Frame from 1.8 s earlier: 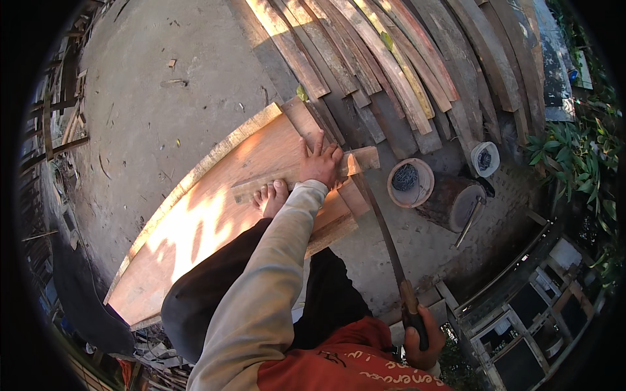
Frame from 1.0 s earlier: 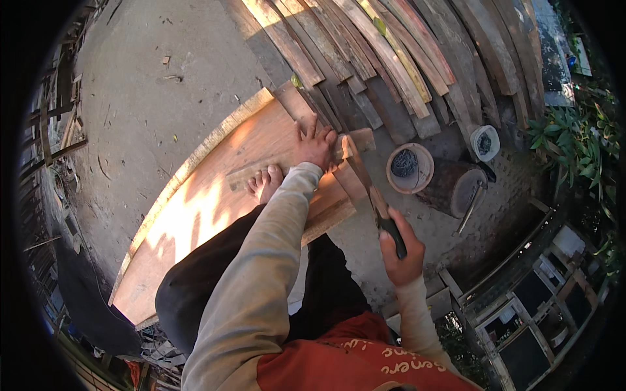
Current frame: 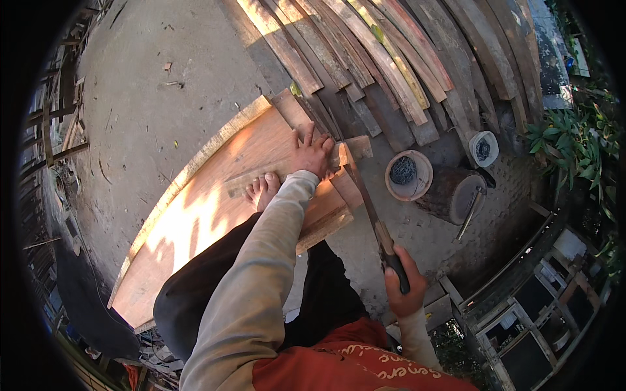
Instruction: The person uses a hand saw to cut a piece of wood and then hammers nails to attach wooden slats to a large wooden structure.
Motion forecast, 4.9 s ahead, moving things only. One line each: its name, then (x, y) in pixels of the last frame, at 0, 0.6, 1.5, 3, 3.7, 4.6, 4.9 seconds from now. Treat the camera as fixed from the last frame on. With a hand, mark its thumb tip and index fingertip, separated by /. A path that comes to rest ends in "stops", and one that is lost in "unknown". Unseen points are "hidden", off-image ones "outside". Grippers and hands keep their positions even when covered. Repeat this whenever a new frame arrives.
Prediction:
hand saw with black handle: (372, 210) (383, 224) (376, 196) (358, 179) (385, 220) (379, 236) (356, 154)
short wooden slat: (291, 166) (290, 146) (293, 145) (278, 133) (301, 152) (290, 151) (292, 146)
left hand: (332, 162)/(333, 136) (326, 147)/(329, 121) (327, 139)/(331, 118) (316, 128)/(319, 108) (338, 151)/(342, 130) (323, 144)/(329, 124) (326, 150)/(332, 125)
right hand: (393, 267)/(402, 244) (399, 293)/(409, 268) (395, 266)/(403, 244) (379, 255)/(390, 228) (394, 265)/(400, 244) (386, 296)/(398, 276) (370, 208)/(379, 188)

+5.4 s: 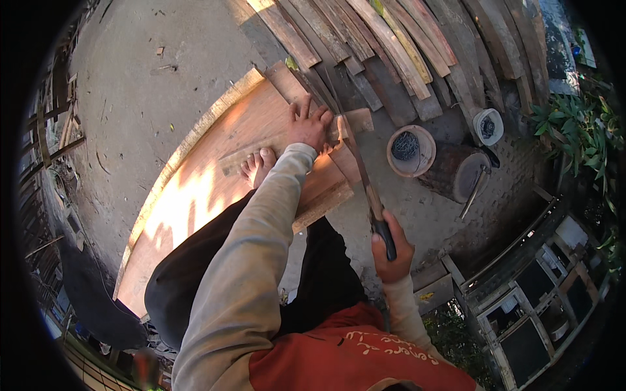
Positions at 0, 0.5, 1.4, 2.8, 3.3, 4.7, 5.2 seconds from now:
hand saw with black handle: (362, 172) (356, 152) (335, 102) (364, 146) (358, 116) (382, 209) (375, 184)
short wooden slat: (288, 144) (280, 130) (285, 128) (300, 145) (293, 127) (295, 151) (290, 132)
left hand: (324, 145)/(330, 122) (317, 126)/(318, 99) (327, 122)/(326, 92) (336, 138)/(340, 115) (328, 117)/(334, 99) (332, 153)/(338, 122) (327, 123)/(331, 99)
right hand: (377, 238)/(387, 213) (372, 221)/(382, 194) (348, 130)/(357, 108) (376, 181)/(384, 159) (371, 150)/(377, 131) (394, 275)/(402, 252) (388, 251)/(397, 227)

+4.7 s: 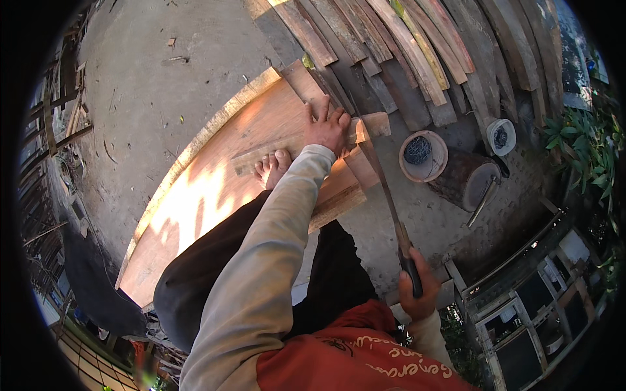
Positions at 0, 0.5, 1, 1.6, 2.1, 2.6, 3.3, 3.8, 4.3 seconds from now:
hand saw with black handle: (392, 205) (386, 180) (380, 167) (376, 165) (368, 219) (395, 213) (408, 211) (396, 200) (389, 192)
short wooden slat: (302, 144) (297, 124) (290, 124) (298, 141) (273, 135) (294, 138) (304, 131) (295, 127) (291, 121)
left hand: (340, 146)/(347, 114) (335, 115)/(339, 91) (331, 130)/(334, 99) (349, 147)/(339, 116) (327, 138)/(315, 109) (347, 138)/(336, 107) (358, 138)/(348, 109) (349, 130)/(339, 101) (342, 128)/(334, 101)
right hand: (404, 273)/(413, 249) (398, 249)/(408, 224) (394, 231)/(404, 205) (383, 219)/(395, 198) (385, 293)/(396, 271) (409, 283)/(422, 261) (418, 277)/(431, 255) (409, 270)/(420, 246) (406, 270)/(418, 246)

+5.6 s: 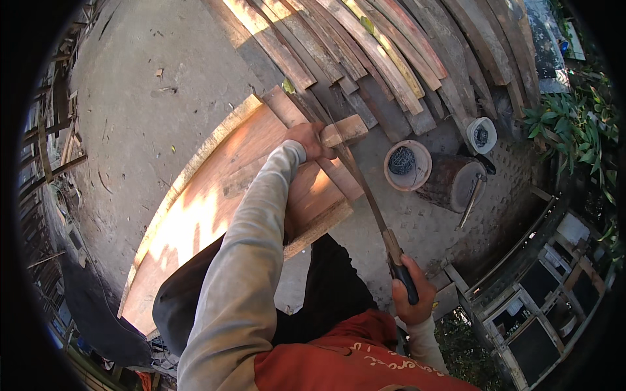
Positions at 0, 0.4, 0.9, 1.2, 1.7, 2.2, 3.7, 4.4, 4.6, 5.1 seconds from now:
hand saw with black handle: (377, 212) (343, 144) (357, 160) (375, 214) (372, 191) (371, 191) (389, 185) (373, 104) (407, 195) (420, 208)
short wooden slat: (287, 155) (285, 148) (296, 161) (296, 172) (299, 161) (294, 163) (300, 146) (309, 132) (307, 136) (320, 148)
left hand: (331, 156)/(325, 131) (332, 152)/(325, 134) (343, 176)/(336, 154) (339, 175)/(332, 150) (342, 164)/(336, 137) (336, 162)/(328, 140) (339, 146)/(339, 115) (348, 133)/(346, 109) (349, 133)/(341, 109) (360, 144)/(354, 118)
right hand: (395, 282)/(403, 258) (357, 183)/(362, 160) (382, 227)/(388, 205) (391, 267)/(397, 245) (388, 247)/(394, 225) (391, 244)/(396, 222) (406, 245)/(413, 219) (377, 144)/(384, 123) (422, 255)/(427, 232) (429, 264)/(436, 240)

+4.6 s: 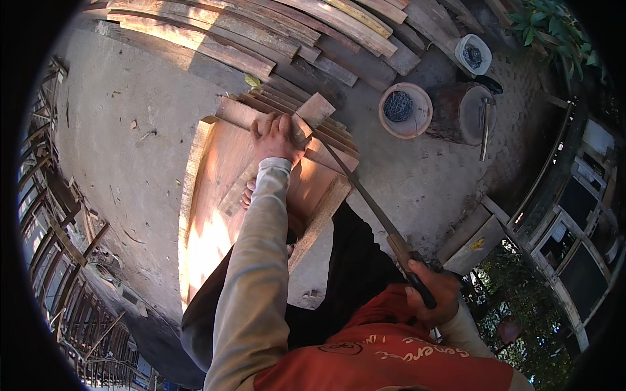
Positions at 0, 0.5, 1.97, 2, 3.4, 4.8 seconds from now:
hand saw with black handle: (377, 210) (383, 215) (371, 208) (378, 217) (358, 177) (398, 155)
short wooden slat: (264, 164) (280, 173) (291, 162) (292, 163) (302, 160) (304, 168)
left hand: (307, 139)/(287, 117) (324, 146)/(303, 122) (329, 142)/(311, 116) (330, 139)/(311, 113) (339, 136)/(319, 111) (341, 144)/(319, 123)
right hand: (408, 279)/(409, 253) (422, 283)/(425, 256) (424, 258)/(426, 234) (430, 265)/(431, 241) (426, 238)/(428, 215) (441, 210)/(443, 191)

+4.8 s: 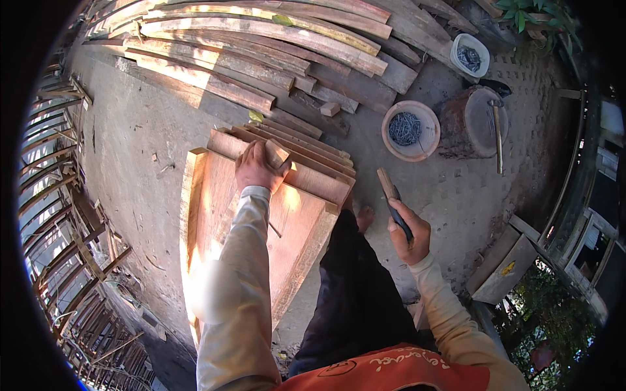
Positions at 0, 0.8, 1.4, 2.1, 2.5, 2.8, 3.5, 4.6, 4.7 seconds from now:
hand saw with black handle: (382, 176) (345, 27) (357, 44) stops
short wooden slat: (250, 186) (215, 148) (231, 142) (246, 193) (240, 196) (227, 217) (232, 239) (231, 234) (228, 231)
hammer: (498, 134) (498, 134) (498, 134) (511, 138) (505, 137) (501, 139) (464, 180) (327, 311) (320, 302)
left hand: (287, 161)/(263, 142) (255, 124)/(237, 108) (272, 125)/(251, 101) (264, 196)/(229, 173) (251, 221)/(224, 202) (232, 228)/(221, 210) (252, 242)/(232, 240) (228, 221)/(215, 228) (225, 218)/(214, 227)
right hand: (393, 222)/(392, 198) (315, 46)/(309, 29) (461, 84)/(470, 65) (504, 155)/(517, 146) (501, 153)/(509, 148) (503, 157)/(508, 154) (467, 224)/(466, 219) (307, 369)/(295, 348) (296, 359)/(288, 336)

